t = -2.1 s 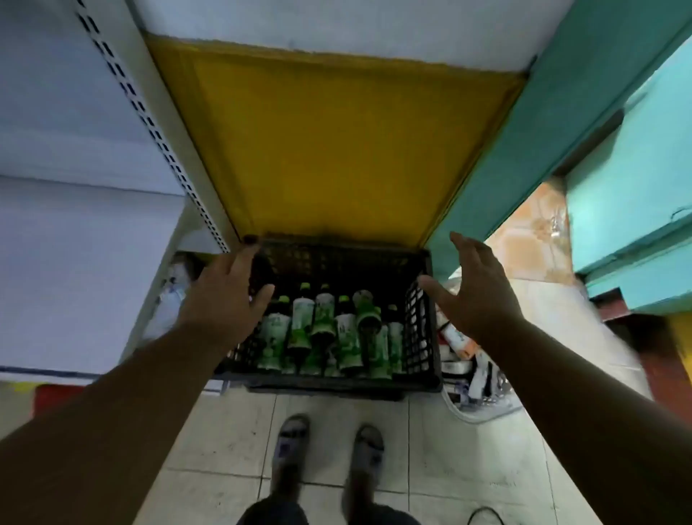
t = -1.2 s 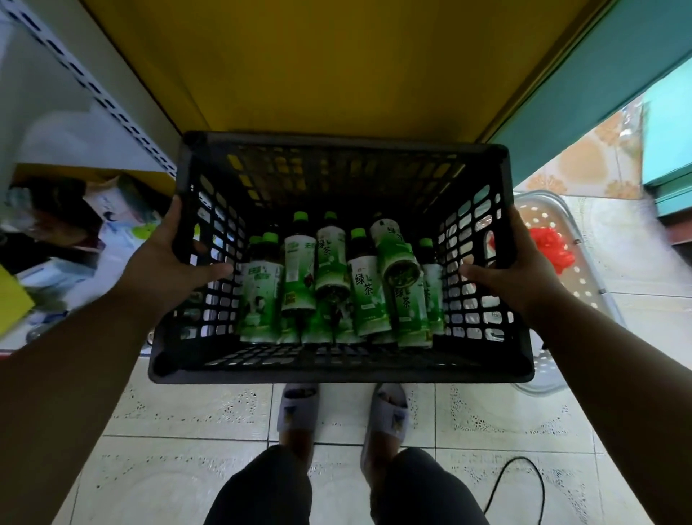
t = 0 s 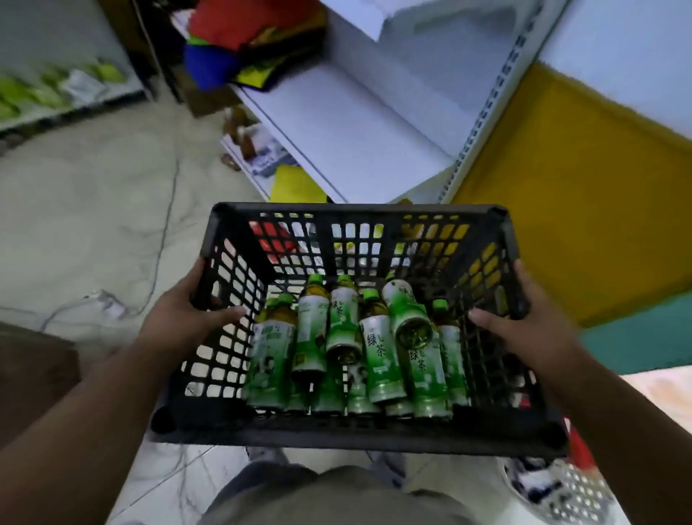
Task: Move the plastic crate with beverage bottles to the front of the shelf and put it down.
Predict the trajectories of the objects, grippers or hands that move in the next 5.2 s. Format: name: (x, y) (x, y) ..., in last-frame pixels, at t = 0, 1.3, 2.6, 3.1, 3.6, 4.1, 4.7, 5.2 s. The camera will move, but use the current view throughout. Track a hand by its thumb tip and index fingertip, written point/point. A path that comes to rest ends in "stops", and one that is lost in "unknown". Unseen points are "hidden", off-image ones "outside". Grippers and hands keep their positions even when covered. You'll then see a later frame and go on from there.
black plastic crate: (357, 330) outside outside outside outside outside outside outside
left hand: (246, 311)/(210, 254) outside outside outside outside outside outside outside
right hand: (470, 314)/(518, 251) outside outside outside outside outside outside outside

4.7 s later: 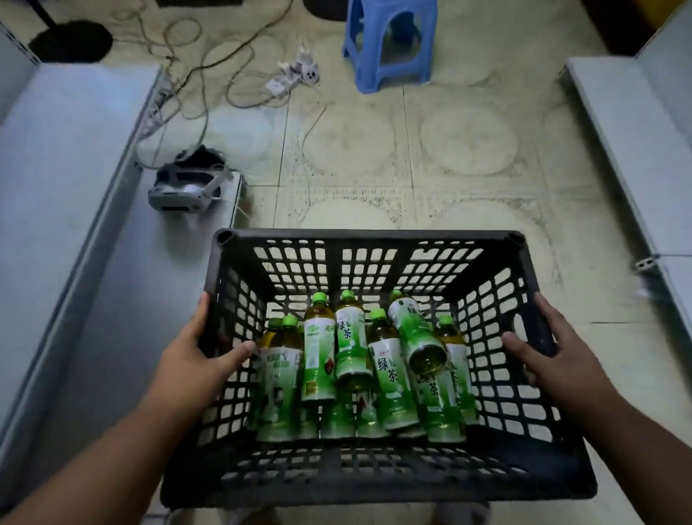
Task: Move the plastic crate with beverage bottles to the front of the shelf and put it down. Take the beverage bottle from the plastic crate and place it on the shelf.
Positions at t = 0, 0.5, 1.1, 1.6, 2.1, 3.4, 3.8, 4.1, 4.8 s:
black plastic crate: (373, 366) (357, 370) (331, 373) stops
green tea bottle: (414, 332) (414, 332) (414, 332) (395, 336) (399, 348) outside outside outside outside
left hand: (251, 345)/(204, 287) (273, 351)/(240, 316) (334, 400)/(303, 352) (359, 401)/(316, 364) (358, 399)/(318, 361) outside outside outside outside
right hand: (499, 335)/(532, 286) (443, 354)/(469, 317) (373, 375)/(407, 346) (371, 318)/(396, 318) (380, 344)/(396, 331) outside outside outside outside

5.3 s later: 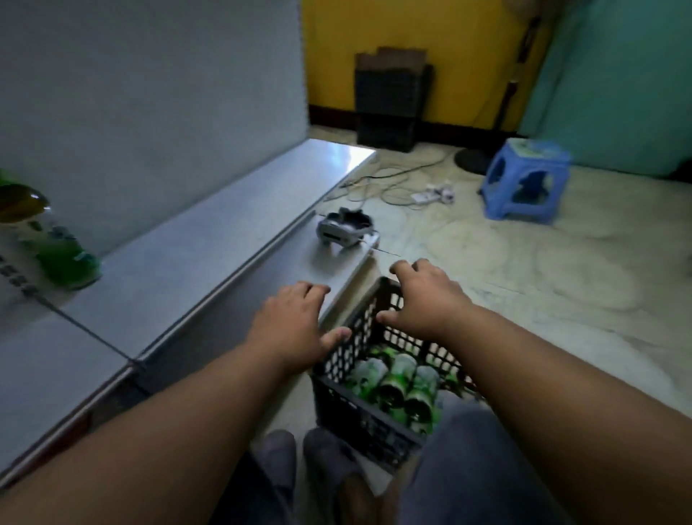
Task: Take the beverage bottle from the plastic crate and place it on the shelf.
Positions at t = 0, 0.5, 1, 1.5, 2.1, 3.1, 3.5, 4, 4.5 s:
green tea bottle: (451, 429) (451, 429) (449, 422) (452, 383) (258, 226) (97, 224) (96, 218) (86, 209) (85, 211)
left hand: (351, 327)/(328, 284) (424, 384)/(398, 347) (431, 385)/(398, 348) (427, 383)/(398, 349) (274, 284)/(233, 240) (155, 281)/(84, 280) (158, 286)/(90, 281) (160, 287)/(91, 282) (248, 298)/(222, 263)
right hand: (374, 314)/(391, 271) (429, 366)/(455, 356) (438, 386)/(465, 384) (436, 370)/(458, 355) (220, 202)/(249, 153) (72, 232)/(91, 190) (99, 242)/(114, 218) (95, 237)/(109, 206) (268, 279)/(272, 239)

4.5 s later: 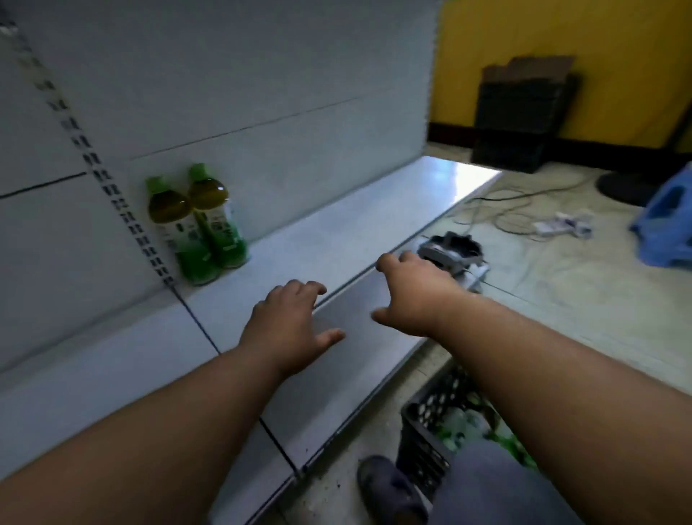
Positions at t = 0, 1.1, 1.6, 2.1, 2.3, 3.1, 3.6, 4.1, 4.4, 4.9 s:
green tea bottle: (534, 461) (534, 461) (541, 468) (576, 416) (566, 382) (286, 225) (264, 223) (254, 210) (248, 201) (248, 206)
left hand: (347, 329)/(325, 286) (559, 472)/(512, 401) (559, 468)/(509, 403) (560, 473)/(516, 402) (559, 451)/(501, 378) (312, 283)/(281, 262) (286, 282)/(240, 267) (287, 283)/(241, 267) (287, 283)/(240, 267) (341, 298)/(319, 273)
right hand: (370, 312)/(380, 267) (546, 434)/(576, 446) (531, 461)/(560, 466) (557, 418)/(580, 393) (551, 357)/(578, 346) (259, 222)/(280, 183) (249, 231)/(265, 204) (250, 220)/(260, 196) (242, 211)/(257, 190) (356, 280)/(360, 237)

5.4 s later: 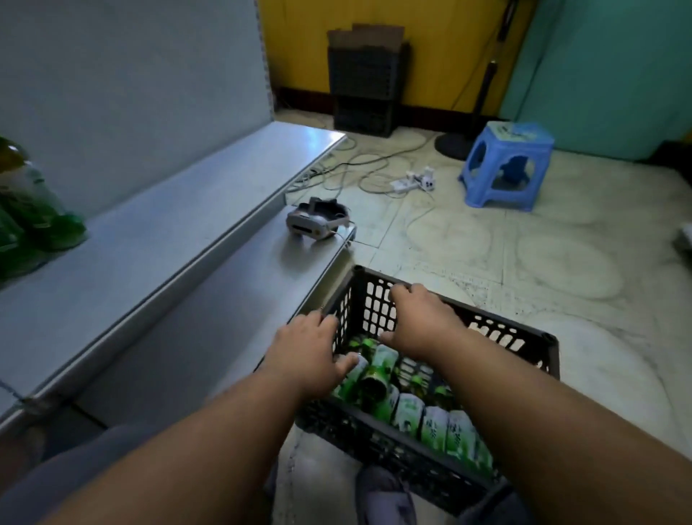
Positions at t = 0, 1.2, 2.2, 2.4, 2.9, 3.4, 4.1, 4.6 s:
green tea bottle: (379, 370) (388, 362) (57, 238) (66, 208) (98, 189) (77, 169) stops
left hand: (362, 353)/(337, 326) (385, 369)/(357, 329) (118, 308)/(88, 276) (126, 276)/(74, 256) (136, 254)/(76, 243) (137, 256)/(73, 242) (184, 252)/(160, 232) (372, 347)/(351, 313)
right hand: (375, 335)/(391, 298) (376, 361)/(387, 361) (14, 250)/(40, 194) (45, 220)/(59, 177) (99, 214)/(111, 181) (90, 196)/(96, 169) (195, 240)/(198, 200) (393, 315)/(414, 284)

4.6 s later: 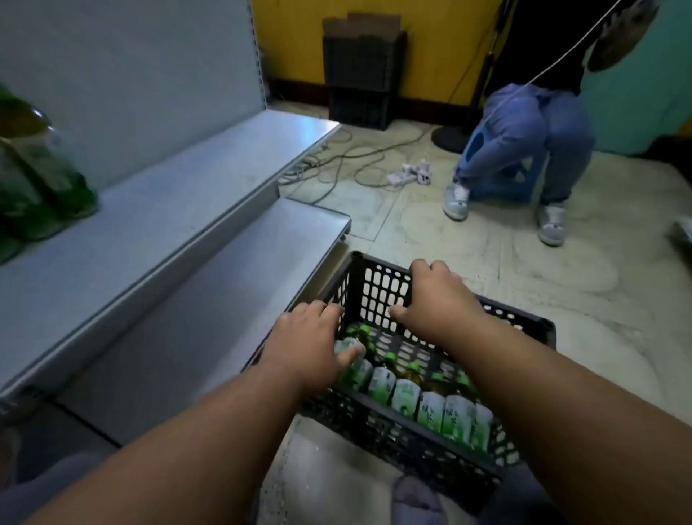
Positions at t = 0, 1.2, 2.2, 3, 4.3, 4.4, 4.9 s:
green tea bottle: (355, 363) (362, 346) (69, 205) (94, 134) (68, 122) (68, 122) hidden
left hand: (365, 342)/(343, 306) (374, 359)/(346, 322) (141, 260)/(116, 233) (154, 219)/(96, 204) (208, 227)/(187, 199) (258, 243)/(238, 210) (425, 371)/(399, 335)
right hand: (387, 308)/(409, 275) (357, 327)/(373, 326) (46, 207)/(54, 159) (97, 152)/(120, 126) (222, 216)/(235, 177) (275, 244)/(292, 203) (449, 336)/(477, 314)

